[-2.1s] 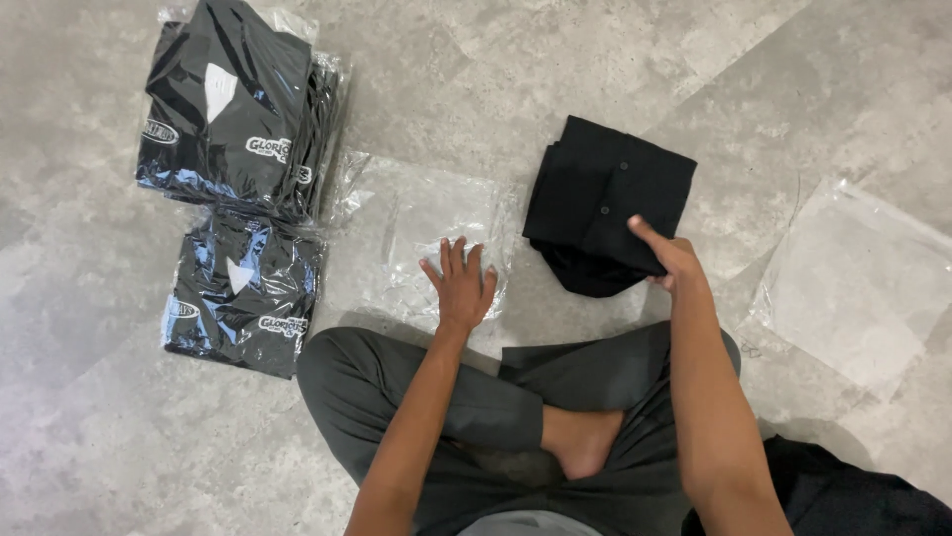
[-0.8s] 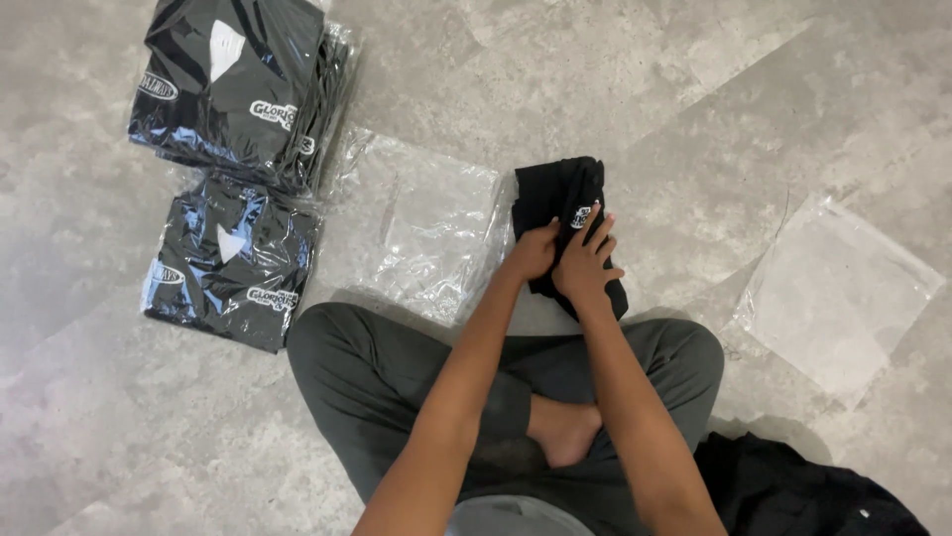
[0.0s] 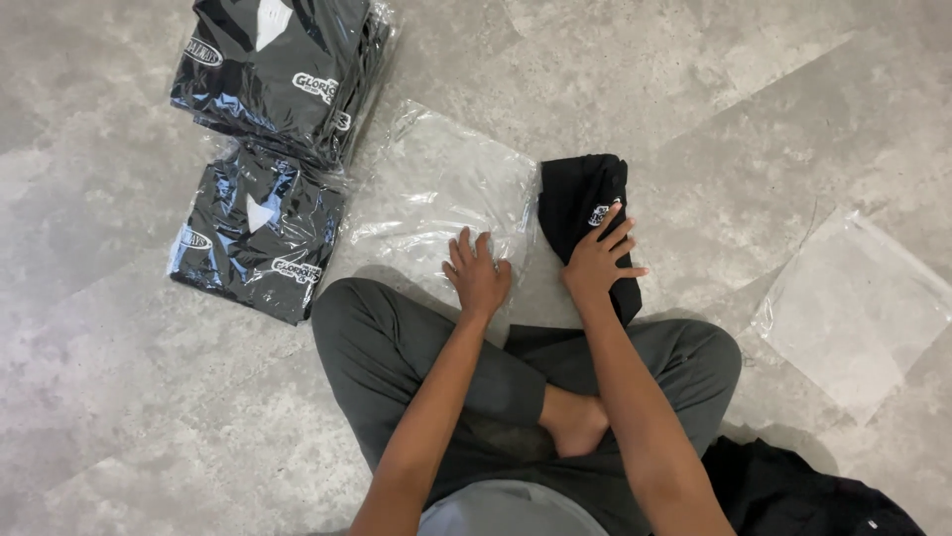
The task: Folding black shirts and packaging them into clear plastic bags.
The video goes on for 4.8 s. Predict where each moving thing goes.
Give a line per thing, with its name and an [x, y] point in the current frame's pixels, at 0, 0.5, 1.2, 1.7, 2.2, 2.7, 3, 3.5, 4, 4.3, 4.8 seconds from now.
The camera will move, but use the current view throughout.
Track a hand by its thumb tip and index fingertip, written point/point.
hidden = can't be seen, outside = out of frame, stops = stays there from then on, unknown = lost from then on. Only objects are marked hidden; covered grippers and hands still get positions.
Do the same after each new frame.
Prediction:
folded black shirt: [589, 226] [609, 219] [593, 237] [578, 254] [578, 262] [580, 260] [579, 262] [565, 270] [557, 266] [550, 260] [522, 268]
clear plastic bag: [443, 205] [456, 192] [469, 175] [469, 171] [478, 172] [482, 173] [480, 173] [479, 159] [469, 164] [490, 153] [486, 150]
left hand: [502, 265]/[487, 236] [503, 267]/[493, 235] [501, 252]/[493, 244] [500, 256]/[493, 247] [496, 258]/[495, 253] [486, 266]/[496, 252] [488, 257]/[492, 252] [484, 219]/[486, 213] [497, 226]/[500, 218] [500, 233]/[504, 225] [480, 219]/[482, 213]
right hand: [603, 244]/[617, 204] [600, 255]/[649, 211] [590, 268]/[637, 211] [581, 286]/[616, 226] [584, 295]/[616, 233] [583, 293]/[621, 233] [582, 292]/[618, 230] [576, 304]/[597, 241] [555, 295]/[591, 235] [546, 286]/[591, 233] [525, 305]/[549, 244]

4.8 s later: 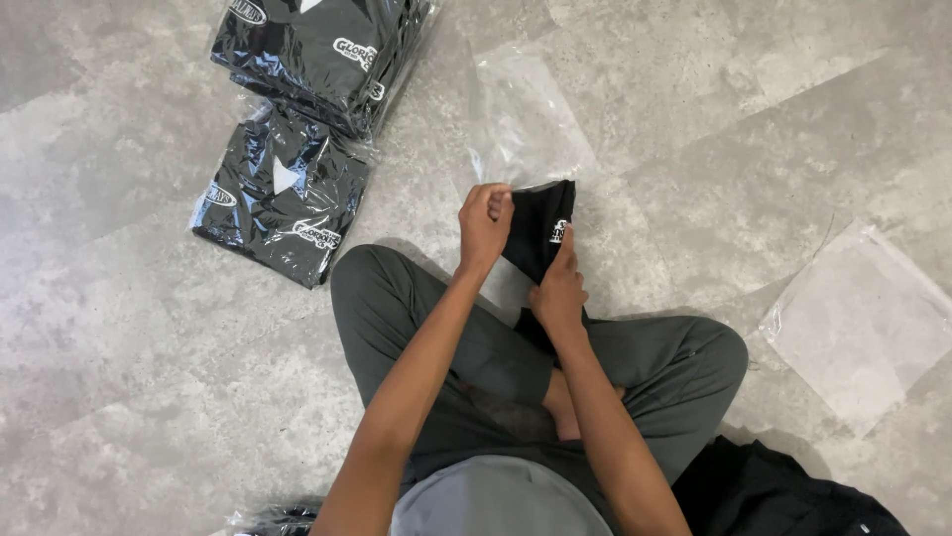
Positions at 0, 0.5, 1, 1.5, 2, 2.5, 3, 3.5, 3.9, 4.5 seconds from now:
folded black shirt: [541, 250] [545, 249] [545, 244] [546, 246] [544, 244] [549, 244] [547, 244] [551, 247] [553, 246] [551, 233]
clear plastic bag: [524, 127] [518, 120] [521, 120] [528, 122] [504, 136] [509, 140] [505, 137] [504, 143] [507, 142] [525, 152]
left hand: [508, 196]/[510, 190] [531, 196]/[532, 171] [548, 167]/[546, 165] [557, 212]/[558, 207] [521, 239]/[460, 217] [499, 238]/[498, 234] [500, 232]/[497, 230] [503, 228]/[503, 228] [512, 235]/[499, 231] [516, 246]/[509, 231]
right hand: [541, 288]/[571, 228] [544, 284]/[564, 223] [563, 274]/[557, 214] [555, 279]/[572, 220] [556, 275]/[575, 220] [556, 273]/[580, 220] [554, 272]/[579, 222] [552, 269]/[577, 222] [553, 267]/[579, 224] [550, 251]/[583, 206]

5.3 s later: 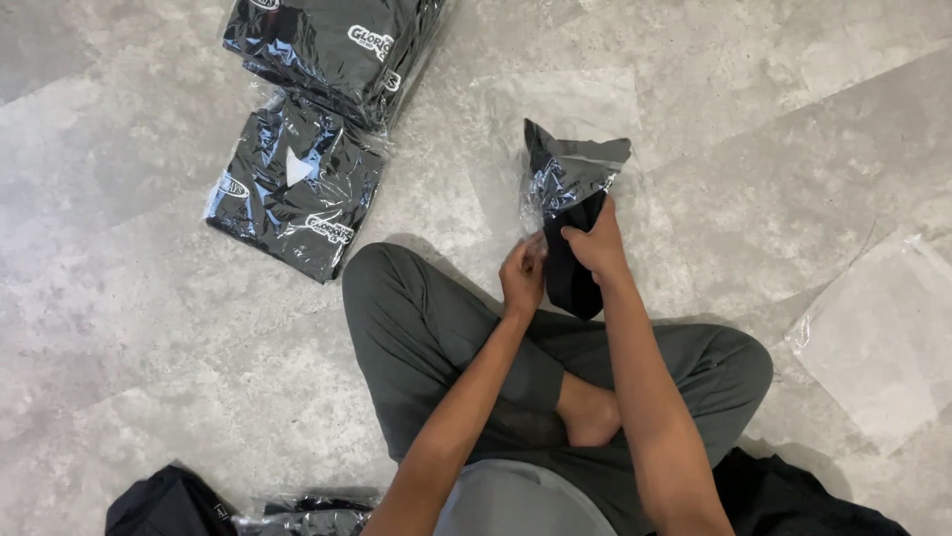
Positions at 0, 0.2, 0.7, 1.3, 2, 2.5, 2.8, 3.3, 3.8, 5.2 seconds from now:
folded black shirt: [574, 208] [576, 211] [574, 200] [557, 162] [555, 133] [555, 140] [565, 148] [562, 140] [568, 143] [559, 144]
left hand: [544, 250]/[541, 235] [541, 242]/[535, 234] [545, 261]/[546, 261] [549, 260]/[547, 258] [548, 257]/[548, 257] [549, 254]/[547, 262] [548, 256]/[545, 262] [583, 201]/[583, 163] [640, 202]/[648, 190] [516, 269]/[509, 253]
right hand: [564, 225]/[598, 190] [572, 230]/[608, 192] [569, 218]/[606, 182] [558, 184]/[594, 148] [543, 151]/[584, 109] [566, 155]/[614, 108] [607, 156]/[628, 122] [607, 137]/[633, 114] [615, 136]/[625, 103] [530, 180]/[547, 136]

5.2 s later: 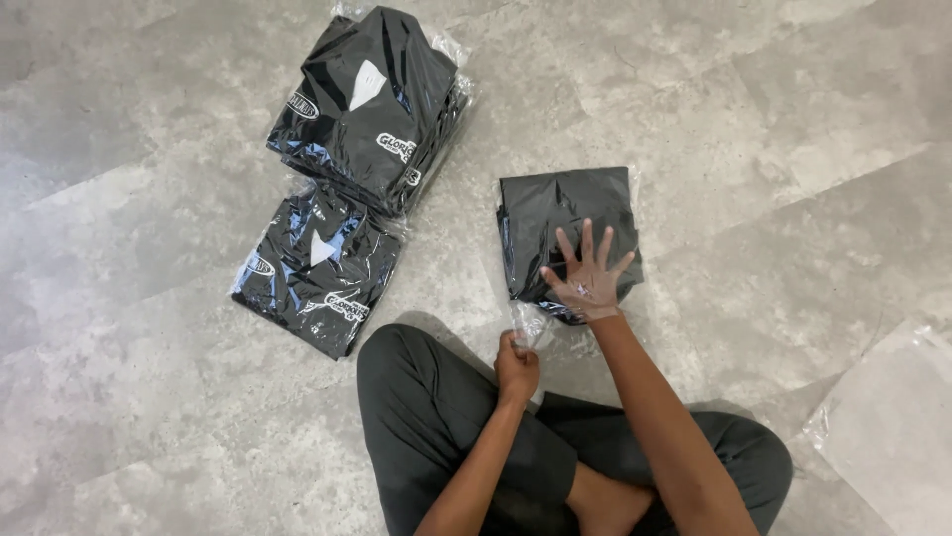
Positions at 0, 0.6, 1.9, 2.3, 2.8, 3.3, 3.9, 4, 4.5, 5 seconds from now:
clear plastic bag: [568, 250] [571, 273] [583, 259] [584, 249] [584, 254] [584, 247] stops
left hand: [528, 353]/[521, 336] [534, 360]/[511, 329] [568, 365]/[570, 303] [556, 322]/[563, 319] [546, 328]/[557, 325] [543, 333]/[554, 321] [519, 340]/[540, 323] [515, 341]/[539, 323] [516, 349]/[526, 332] [528, 346]/[520, 339]
right hand: [542, 270]/[558, 229] [614, 375]/[630, 341] [648, 344]/[667, 307] [636, 309]/[640, 311] [642, 321]/[643, 324] [651, 327]/[641, 318] [673, 332]/[653, 321] [669, 334]/[656, 321] [669, 335]/[669, 328] [665, 320]/[672, 321]

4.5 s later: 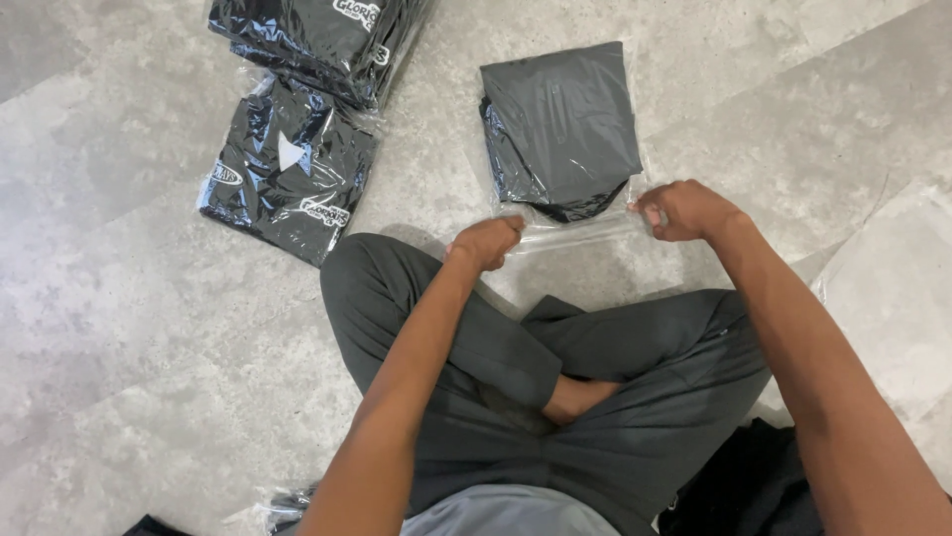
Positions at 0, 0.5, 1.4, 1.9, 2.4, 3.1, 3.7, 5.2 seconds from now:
folded black shirt: [559, 131] [562, 136] [559, 140] [560, 138] [562, 142] [557, 145] [557, 146] [554, 183]
clear plastic bag: [562, 144] [564, 142] [559, 145] [562, 141] [565, 145] [559, 149] [559, 147] [555, 184]
left hand: [497, 260]/[508, 242] [508, 252]/[500, 245] [493, 217]/[492, 217] [486, 212]/[485, 210] [481, 209]/[463, 211] [483, 205]/[469, 205] [474, 209]/[478, 206] [495, 215]/[477, 173]
right hand: [654, 233]/[654, 226] [650, 217]/[657, 217] [643, 198]/[645, 201] [637, 202]/[640, 197] [642, 206]/[659, 203] [650, 203]/[645, 204] [629, 211]/[634, 213] [589, 232]/[607, 200]

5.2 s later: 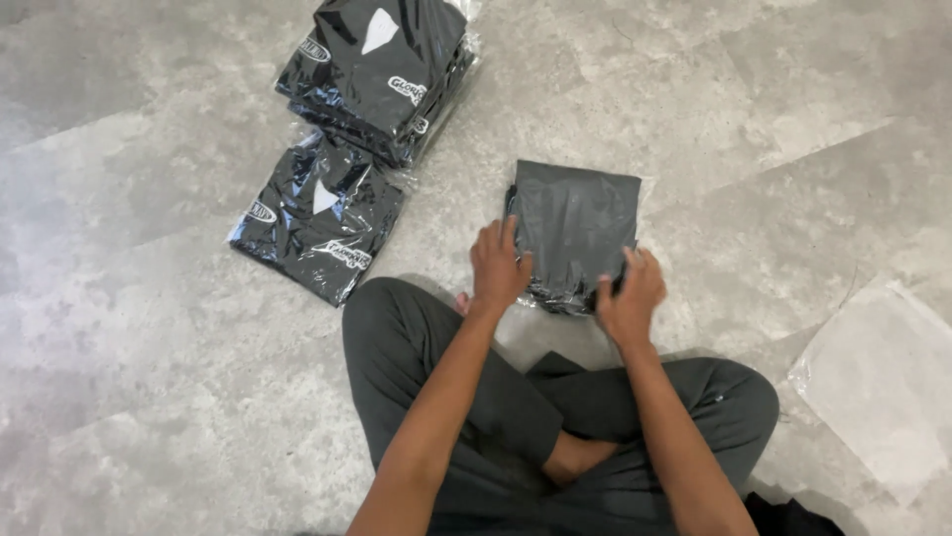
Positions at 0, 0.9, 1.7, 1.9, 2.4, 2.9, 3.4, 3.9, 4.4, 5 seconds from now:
folded black shirt: [574, 237] [574, 244] [576, 263] stops
clear plastic bag: [574, 238] [574, 247] [576, 260] stops
left hand: [524, 259]/[510, 221] [586, 294]/[593, 308] [495, 247]/[491, 218] [525, 237]/[516, 205] [569, 261]/[568, 223] [569, 260]/[567, 222] [569, 259]/[567, 220] [569, 259]/[565, 222] [569, 259]/[565, 221] [560, 234]/[557, 194]
right hand: [608, 278]/[625, 251] [620, 235]/[630, 240] [639, 303]/[619, 291] [632, 287]/[619, 268] [580, 264]/[609, 229] [580, 263]/[605, 228] [580, 264]/[603, 227] [579, 264]/[600, 228] [579, 264]/[601, 228] [578, 243]/[608, 206]

